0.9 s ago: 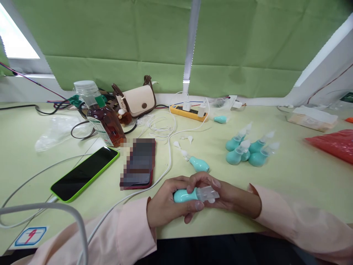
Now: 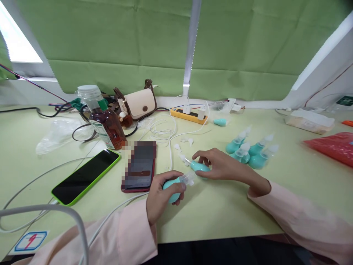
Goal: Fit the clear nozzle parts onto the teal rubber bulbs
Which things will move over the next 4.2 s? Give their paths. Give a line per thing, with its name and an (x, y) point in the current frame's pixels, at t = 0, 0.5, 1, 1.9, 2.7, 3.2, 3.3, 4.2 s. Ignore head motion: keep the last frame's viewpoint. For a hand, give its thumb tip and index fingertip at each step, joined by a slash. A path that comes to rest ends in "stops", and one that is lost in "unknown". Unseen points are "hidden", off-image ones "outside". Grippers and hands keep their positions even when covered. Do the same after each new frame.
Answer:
teal rubber bulb with clear neck: (175, 188) (174, 186) (175, 189) (179, 191) (178, 189) (178, 192) (178, 191) (224, 135)
teal rubber bulb with white-tipped nozzle: (199, 167) (208, 144) (216, 148) stops
translucent white nozzle tip: (191, 142) (191, 142) (195, 154) (204, 178) (201, 181) (200, 181) (200, 182) (227, 125)
left hand: (187, 186)/(187, 185) (185, 180)/(185, 182) (186, 182)/(186, 184) (195, 188)/(196, 188) (195, 189)/(194, 190) (195, 190)/(194, 188) (195, 192)/(195, 186) (187, 185)/(193, 182)
right hand: (199, 171)/(195, 159) (207, 146)/(210, 142) (196, 145)/(193, 146) (209, 180)/(205, 175) (204, 187)/(201, 179) (203, 188)/(202, 184) (204, 189)/(203, 184) (225, 123)/(228, 124)

